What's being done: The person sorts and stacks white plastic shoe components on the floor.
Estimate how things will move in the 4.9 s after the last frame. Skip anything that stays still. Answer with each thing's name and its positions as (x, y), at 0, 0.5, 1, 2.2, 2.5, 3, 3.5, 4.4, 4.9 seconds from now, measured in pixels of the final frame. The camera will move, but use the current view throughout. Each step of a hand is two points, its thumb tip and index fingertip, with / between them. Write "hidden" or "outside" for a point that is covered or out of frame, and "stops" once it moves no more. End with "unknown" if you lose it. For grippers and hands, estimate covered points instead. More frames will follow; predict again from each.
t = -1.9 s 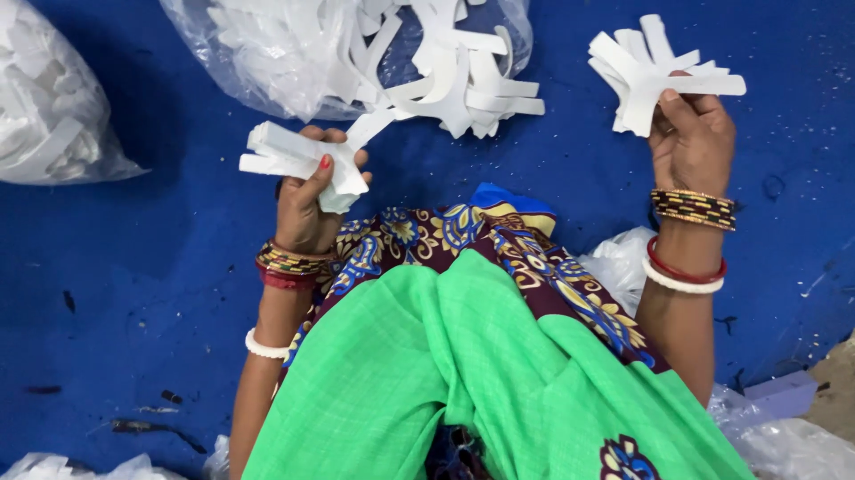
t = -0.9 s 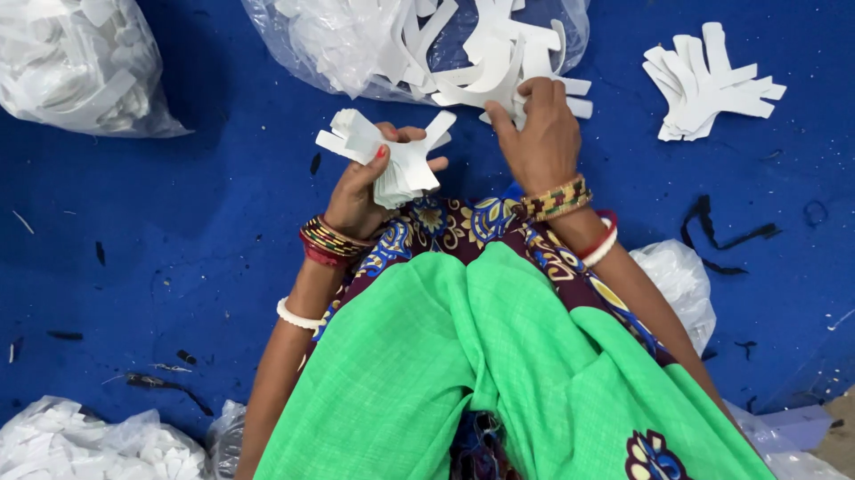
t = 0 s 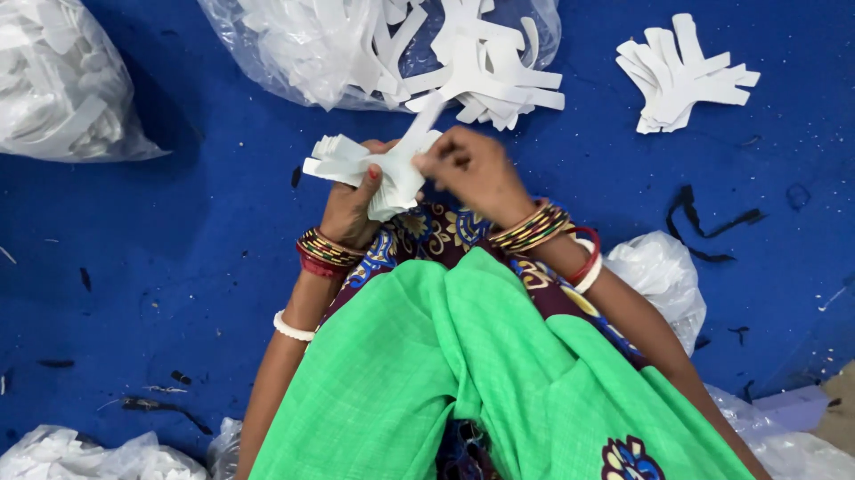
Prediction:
stack of white Y-shaped plastic pieces: (371, 171) (366, 164) (365, 164) (365, 157) (376, 157) (377, 164) (377, 165) (393, 177) (378, 174)
white Y-shaped plastic piece: hidden (532, 50) (619, 81) (687, 95) (687, 95) (687, 95) (687, 95) (687, 95) hidden
white Y-shaped plastic piece: hidden (468, 82) (468, 82) (476, 98) (407, 144) (401, 153) (402, 159) hidden hidden
white Y-shaped plastic piece: hidden hidden hidden hidden hidden hidden hidden (543, 183) (717, 132)
left hand: (377, 166)/(390, 147) (372, 165)/(391, 147) (377, 166)/(390, 143) (375, 158)/(384, 129) (388, 160)/(395, 118) (380, 162)/(391, 123) (386, 166)/(404, 124) (409, 178)/(421, 161) (395, 175)/(404, 149)
right hand: (423, 161)/(436, 159) (543, 57)/(543, 51) (622, 109)/(645, 75) (495, 81)/(486, 69) (429, 136)/(424, 125) (423, 145)/(422, 134) (426, 155)/(430, 141) (520, 159)/(520, 156) (697, 125)/(722, 109)

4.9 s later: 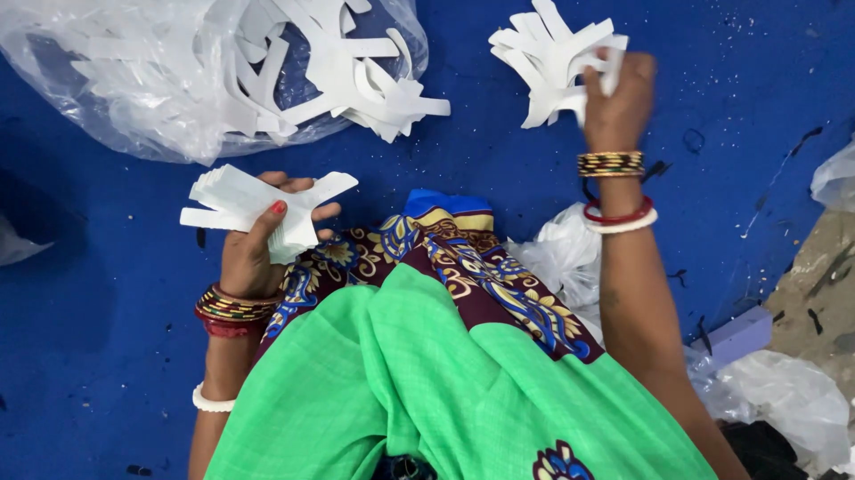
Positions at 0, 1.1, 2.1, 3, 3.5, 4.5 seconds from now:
stack of white Y-shaped plastic pieces: (265, 209) (267, 207) (327, 188) (285, 194) (308, 203) (189, 174)
white Y-shaped plastic piece: (596, 77) (569, 89) (557, 76) stops
white Y-shaped plastic piece: hidden hidden (365, 168) (320, 190) (310, 191) hidden
white Y-shaped plastic piece: hidden hidden (343, 83) (343, 83) (343, 83) (288, 18)
left hand: (282, 206)/(288, 175) (283, 204)/(287, 174) (340, 196)/(335, 146) (287, 191)/(311, 165) (339, 213)/(360, 212) (183, 155)/(203, 128)
right hand: (580, 73)/(598, 51) (546, 114)/(555, 77) (375, 150)/(367, 127) (349, 186)/(357, 178) (318, 190)/(325, 178) (280, 37)/(308, 16)

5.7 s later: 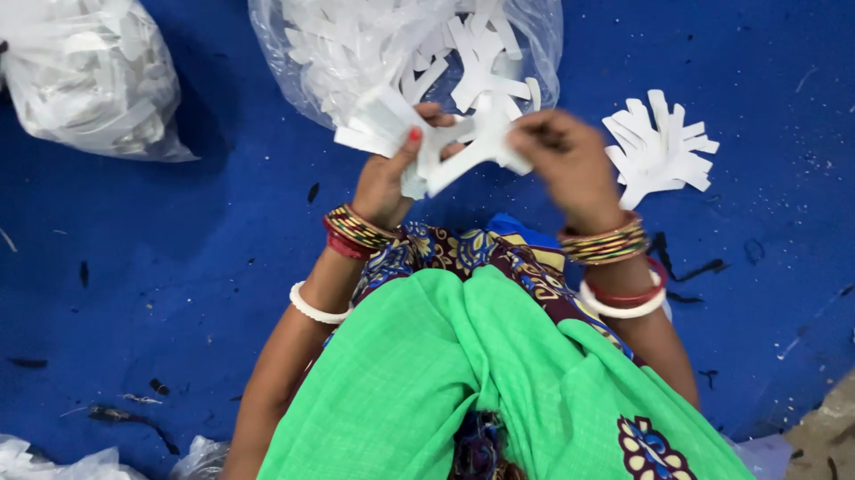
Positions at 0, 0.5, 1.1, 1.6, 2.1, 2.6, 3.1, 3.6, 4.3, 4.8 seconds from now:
stack of white Y-shaped plastic pieces: (394, 133) (376, 136) (374, 138) (373, 139) (368, 143) (388, 147) (397, 161) (377, 154) (398, 156) (375, 149)
white Y-shaped plastic piece: (530, 146) (530, 146) (600, 120) (686, 129) (653, 123) stops
white Y-shaped plastic piece: hidden hidden (489, 139) (489, 139) (480, 128) (481, 139) (427, 154) hidden hidden hidden
white Y-shaped plastic piece: hidden hidden hidden hidden hidden hidden hidden (508, 121) (422, 165) hidden
left hand: (418, 132)/(440, 113) (386, 124)/(397, 103) (384, 128)/(393, 109) (382, 127)/(392, 108) (379, 131)/(388, 112) (399, 140)/(415, 123) (413, 161)/(422, 140) (390, 145)/(398, 131) (403, 143)/(428, 129) (377, 132)/(396, 128)
right hand: (522, 139)/(524, 131) (598, 150)/(606, 145) (613, 127)/(614, 112) (701, 141)/(737, 135) (476, 141)/(490, 126) (495, 149)/(489, 142) (453, 150)/(468, 133) (519, 146)/(528, 142) (461, 171)/(440, 159) (482, 105)/(490, 67)

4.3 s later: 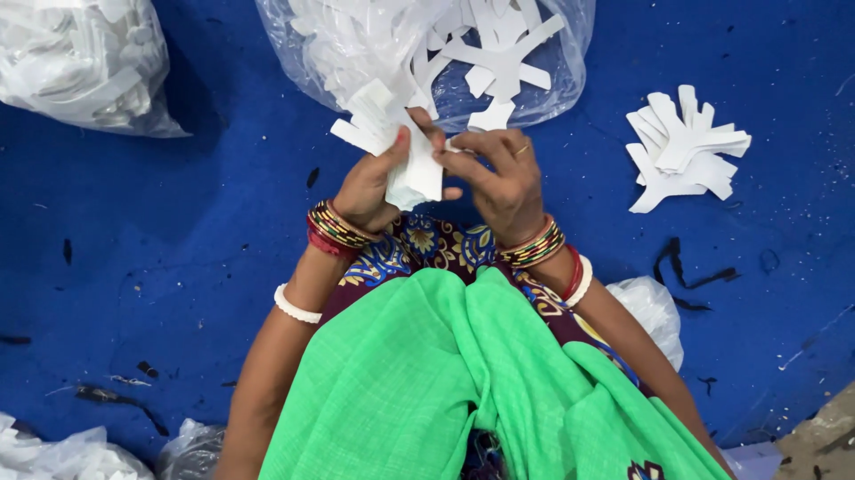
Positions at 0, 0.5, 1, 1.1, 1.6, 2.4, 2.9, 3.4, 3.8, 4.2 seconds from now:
stack of white Y-shaped plastic pieces: (395, 144) (370, 133) (349, 142) (371, 139) (403, 138) (365, 135) (383, 141) (373, 141) (380, 141) (407, 148)
white Y-shaped plastic piece: (505, 61) (510, 65) (521, 60) (519, 74) (434, 136) hidden hidden hidden hidden hidden
white Y-shaped plastic piece: (494, 117) (494, 117) (494, 117) (494, 117) (496, 115) (498, 113) (496, 118) (464, 121) (507, 114) (441, 132)
left hand: (402, 131)/(431, 116) (373, 115)/(394, 111) (321, 107)/(371, 136) (343, 106)/(397, 123) (398, 128)/(433, 104) (371, 117)/(387, 109) (399, 126)/(412, 121) (388, 122)/(399, 119) (389, 123)/(404, 116) (421, 134)/(442, 102)
right hand: (464, 166)/(441, 152) (491, 88)/(505, 45) (535, 71)/(545, 51) (531, 87)/(539, 66) (449, 140)/(454, 124) (502, 127)/(490, 106) (516, 98)/(510, 117) (458, 161)/(459, 121) (524, 94)/(529, 84) (465, 114)/(479, 110)

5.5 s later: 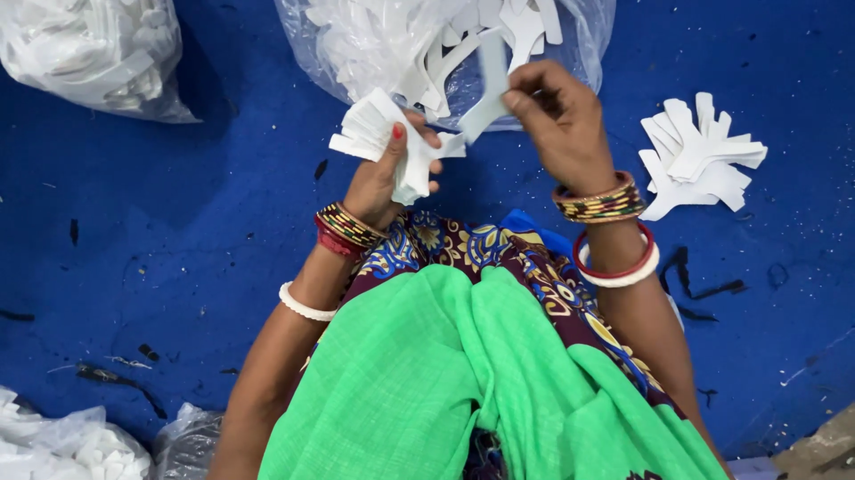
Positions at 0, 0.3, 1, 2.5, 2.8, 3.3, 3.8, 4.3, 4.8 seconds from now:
stack of white Y-shaped plastic pieces: (394, 144) (399, 149) (373, 139) (378, 140) (383, 141) (381, 144) (382, 142) (389, 140) (352, 136)
white Y-shaped plastic piece: (494, 93) (425, 156) hidden hidden hidden hidden hidden hidden hidden
white Y-shaped plastic piece: hidden (527, 33) (525, 44) (696, 142) (702, 154) stops
white Y-shaped plastic piece: hidden hidden hidden (528, 61) (528, 61) (517, 72) (559, 67) (424, 142) hidden
left hand: (395, 125)/(420, 124) (402, 137)/(436, 119) (385, 128)/(398, 118) (390, 130)/(402, 120) (395, 133)/(407, 124) (395, 132)/(406, 123) (394, 132)/(409, 123) (392, 125)/(415, 96) (360, 124)/(378, 109)
right hand: (514, 91)/(516, 83) (440, 148)/(441, 140) (519, 67)/(539, 26) (681, 133)/(671, 131) (534, 115)/(540, 93) (499, 101)/(530, 64) (533, 79)/(553, 73) (439, 177)/(436, 161) (421, 102)/(420, 60)

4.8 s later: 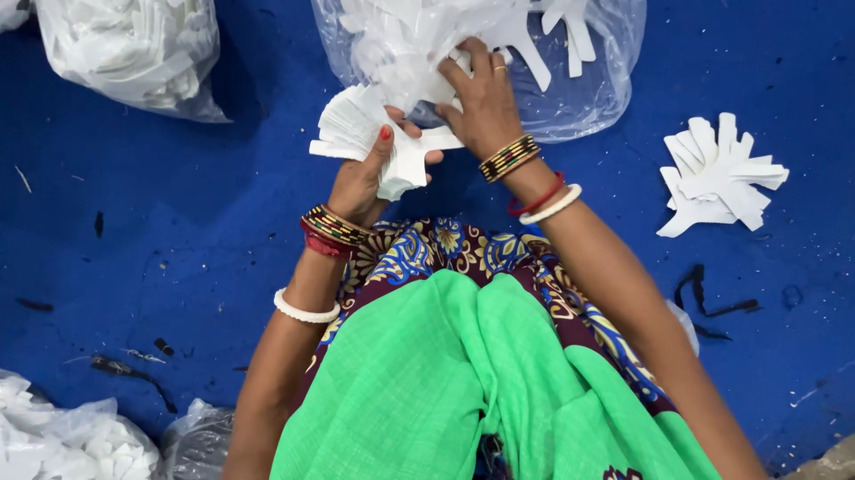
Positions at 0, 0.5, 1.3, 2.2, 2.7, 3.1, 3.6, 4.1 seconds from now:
stack of white Y-shaped plastic pieces: (374, 141) (373, 139) (412, 149) (391, 147) (393, 145) (389, 148) stops
white Y-shaped plastic piece: hidden (534, 105) (494, 134) hidden hidden hidden hidden hidden
white Y-shaped plastic piece: hidden hidden (513, 102) (515, 108) (522, 109) (568, 130) (626, 157) (706, 185)
left hand: (383, 130)/(400, 116) (382, 130)/(397, 114) (425, 144)/(439, 124) (406, 145)/(418, 123) (407, 144)/(415, 122) (404, 143)/(410, 119) (395, 142)/(402, 118) (398, 139)/(407, 117)
right hand: (441, 111)/(443, 71) (543, 129)/(551, 102) (506, 157)/(504, 149) (538, 134)/(545, 116) (542, 136)/(549, 119) (572, 156)/(576, 149) (636, 185)/(660, 171) (512, 108)/(535, 95)

